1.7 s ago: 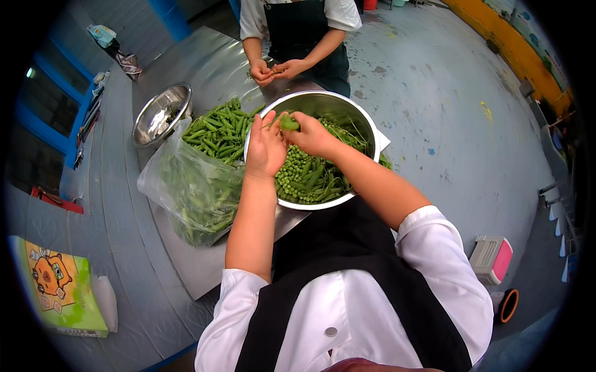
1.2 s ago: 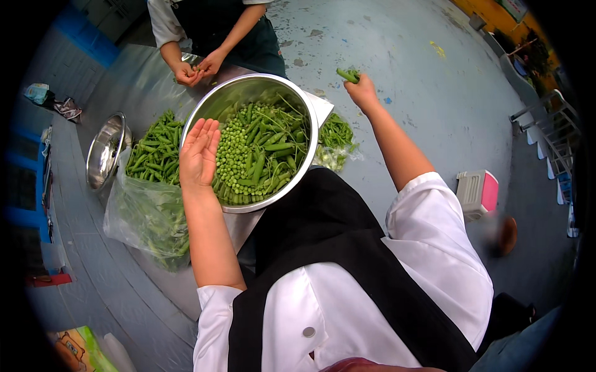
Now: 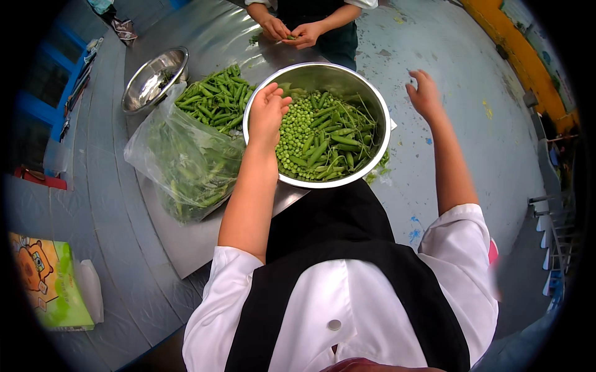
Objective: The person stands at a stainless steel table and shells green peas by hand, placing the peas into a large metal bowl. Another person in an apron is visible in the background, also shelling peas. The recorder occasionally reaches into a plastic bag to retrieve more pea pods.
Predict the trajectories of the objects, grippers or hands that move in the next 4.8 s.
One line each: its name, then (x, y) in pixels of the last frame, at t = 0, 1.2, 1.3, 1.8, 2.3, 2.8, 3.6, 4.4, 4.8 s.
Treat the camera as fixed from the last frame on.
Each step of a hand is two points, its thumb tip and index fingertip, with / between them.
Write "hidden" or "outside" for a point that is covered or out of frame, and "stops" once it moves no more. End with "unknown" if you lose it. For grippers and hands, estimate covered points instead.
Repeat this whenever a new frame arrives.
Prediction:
green pea pod: hidden (287, 97) (288, 97) (292, 96) (306, 98) (301, 97) (297, 102) (299, 95) (295, 97)
left hand: (278, 93)/(275, 86) (281, 92)/(283, 95) (281, 93)/(283, 95) (283, 96)/(283, 97) (307, 102)/(304, 106) (301, 99)/(304, 102) (283, 96)/(285, 95) (298, 97)/(299, 99) (298, 102)/(296, 106)
right hand: (410, 79)/(412, 69) (300, 109)/(294, 92) (298, 109)/(294, 95) (299, 102)/(301, 114) (315, 102)/(315, 94) (305, 97)/(301, 96) (310, 117)/(306, 113) (307, 108)/(302, 92) (307, 112)/(299, 91)

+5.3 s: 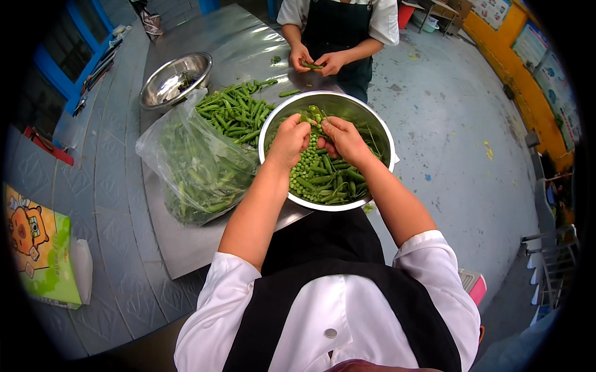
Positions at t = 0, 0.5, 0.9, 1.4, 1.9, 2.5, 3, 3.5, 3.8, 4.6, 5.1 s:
green pea pod: (314, 119) (324, 120) (319, 123) (320, 123) (325, 120) (322, 121) (323, 115) (329, 112) (324, 118) hidden hidden
left hand: (308, 126)/(313, 122) (317, 123)/(312, 120) (324, 131)/(318, 127) (321, 128)/(321, 129) (319, 127)/(319, 129) (308, 121)/(308, 117) (317, 128)/(318, 128) (310, 118)/(307, 119) (311, 120)/(309, 122) (300, 122)/(299, 116) (299, 120)/(298, 114)
right hand: (324, 124)/(316, 127) (329, 126)/(324, 122) (332, 128)/(327, 126) (335, 127)/(328, 126) (338, 127)/(333, 124) (339, 127)/(335, 125) (342, 123)/(337, 120) (344, 123)/(339, 118) (343, 124)/(338, 120) (413, 131)/(415, 125) (316, 167)/(320, 161)

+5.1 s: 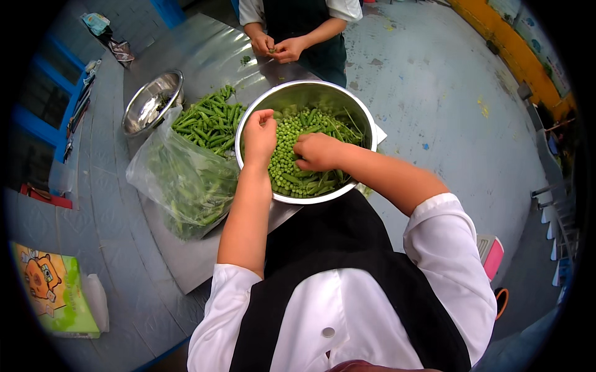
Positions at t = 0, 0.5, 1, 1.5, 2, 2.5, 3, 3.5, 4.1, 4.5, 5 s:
green pea pod: hidden (279, 108) (278, 109) (280, 118) (285, 113) (287, 115) (287, 116) (288, 119) (292, 112) hidden hidden
left hand: (272, 117)/(271, 111) (274, 109)/(279, 110) (272, 110)/(277, 109) (273, 119)/(279, 116) (280, 113)/(280, 115) (281, 114)/(282, 120) (279, 114)/(284, 121) (293, 121)/(292, 125) (286, 128)/(290, 117) (279, 122)/(279, 114) (276, 119)/(276, 114)
right hand: (299, 161)/(303, 153) (284, 120)/(281, 104) (288, 121)/(282, 103) (288, 126)/(291, 120) (291, 112)/(294, 117) (289, 117)/(289, 113) (292, 120)/(288, 110) (296, 111)/(290, 111) (302, 102)/(299, 103) (307, 150)/(309, 144) (312, 155)/(311, 144)

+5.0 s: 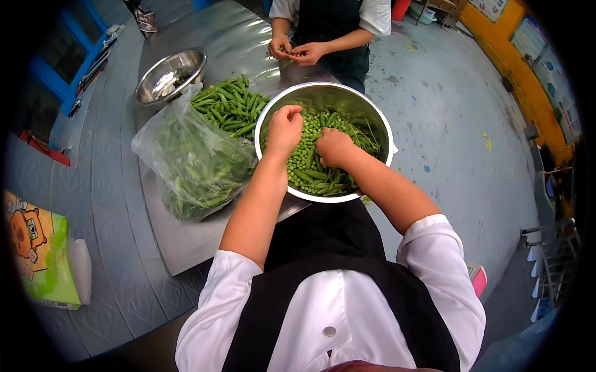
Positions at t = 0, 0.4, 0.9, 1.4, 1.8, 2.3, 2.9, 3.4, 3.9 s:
left hand: (297, 115)/(298, 110) (301, 110)/(304, 116) (299, 113)/(300, 116) (300, 110)/(300, 112) (303, 107)/(303, 110) (315, 116)/(313, 115) (305, 113)/(308, 109) (306, 122)/(307, 115) (289, 112)/(285, 104)
right hand: (325, 156)/(325, 146) (314, 122)/(314, 108) (310, 126)/(306, 109) (313, 113)/(307, 112) (311, 113)/(312, 116) (318, 114)/(318, 118) (314, 111)/(317, 117) (316, 108)/(320, 116) (307, 157)/(310, 154)

